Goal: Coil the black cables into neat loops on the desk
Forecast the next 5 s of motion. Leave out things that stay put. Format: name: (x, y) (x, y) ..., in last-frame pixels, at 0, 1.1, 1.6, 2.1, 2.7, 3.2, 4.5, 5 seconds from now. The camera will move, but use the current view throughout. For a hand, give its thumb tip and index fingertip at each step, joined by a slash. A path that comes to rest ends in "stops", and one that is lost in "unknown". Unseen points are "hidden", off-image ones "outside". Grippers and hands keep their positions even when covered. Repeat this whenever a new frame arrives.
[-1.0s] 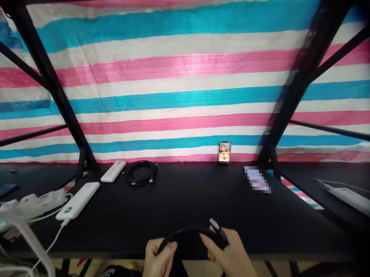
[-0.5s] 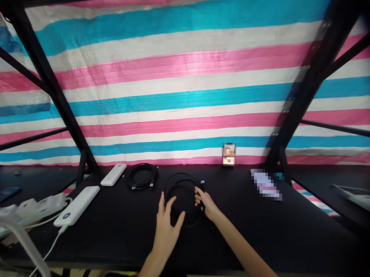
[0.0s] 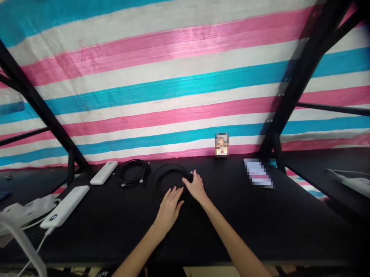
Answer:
black cable: (172, 185) (172, 171) (174, 170) (174, 172) (172, 169) stops
black cable: (132, 172) (132, 172) (132, 172) (132, 172) (132, 172) (132, 172) (108, 178) (148, 220)
left hand: (183, 201)/(185, 189) (180, 168)/(178, 161) unknown

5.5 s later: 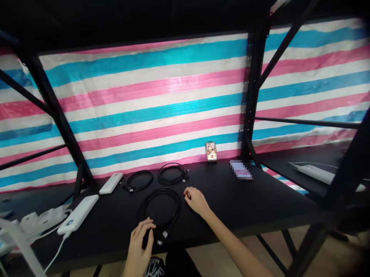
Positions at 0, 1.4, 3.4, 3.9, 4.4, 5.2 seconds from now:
right hand: (188, 196)/(185, 196) (179, 213)/(174, 202) unknown

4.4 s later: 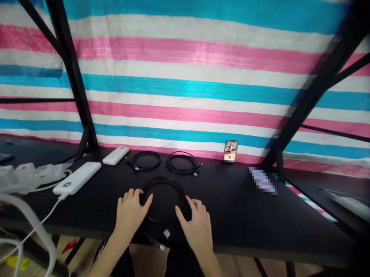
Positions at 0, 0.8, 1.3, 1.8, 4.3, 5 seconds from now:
black cable: (164, 202) (164, 204) (168, 203) (183, 194) (167, 204) (175, 198)
right hand: (179, 209)/(185, 199) (189, 213)/(191, 194) (190, 215)/(190, 198) (218, 189)/(216, 189) (200, 196)/(185, 205) (198, 186)/(197, 203)

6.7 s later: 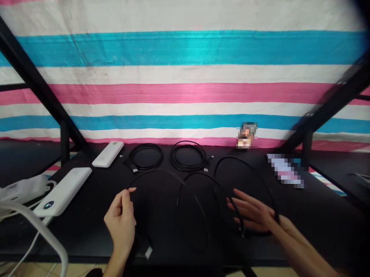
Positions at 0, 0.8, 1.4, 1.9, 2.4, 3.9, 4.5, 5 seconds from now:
black cable: (199, 200) (197, 194) (212, 194) (192, 191) (185, 173) (184, 167) (185, 154) (183, 155)
left hand: (128, 192)/(133, 188) (160, 175)/(154, 161) (96, 164)/(99, 173) (130, 166)/(136, 171) (157, 167)/(153, 164) (168, 163)/(159, 158) (173, 166)/(167, 160) (171, 166)/(170, 167)
right hand: (259, 197)/(238, 193) (219, 217)/(213, 224) unknown

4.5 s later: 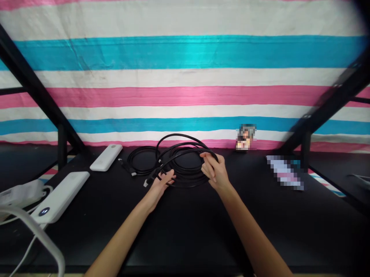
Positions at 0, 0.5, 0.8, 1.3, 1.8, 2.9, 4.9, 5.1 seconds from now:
black cable: (184, 158) (182, 159) (179, 166) (185, 173) (184, 153) (188, 159) stops
black cable: (143, 160) (143, 160) (143, 160) (143, 160) (143, 160) (145, 158) (141, 160) (154, 158)
left hand: (172, 170)/(166, 164) (170, 170)/(169, 170) (163, 165)/(166, 167) (174, 172)/(171, 171) (170, 153)/(173, 157) (159, 169)/(155, 164) (150, 160)/(153, 156) (147, 160)/(151, 155)
right hand: (204, 153)/(197, 156) (206, 155)/(198, 160) (190, 157)/(190, 149) (195, 157)/(198, 166) (199, 158)/(197, 156) (209, 155)/(210, 152) (174, 172)/(167, 172) (192, 162)/(184, 155)

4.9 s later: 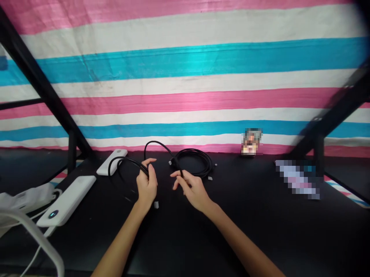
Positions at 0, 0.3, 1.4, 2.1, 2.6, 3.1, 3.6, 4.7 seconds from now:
black cable: (145, 165) (157, 164) (162, 175) (169, 201) (157, 182) (180, 222) (217, 219) hidden
left hand: (153, 165)/(156, 161) (151, 165)/(154, 160) (149, 165)/(149, 166) (62, 181)/(74, 194) (27, 191)/(29, 195) (114, 203)/(127, 219) (162, 233)/(170, 231) unknown
right hand: (177, 177)/(170, 177) (195, 167)/(187, 161) (177, 192)/(168, 179) unknown

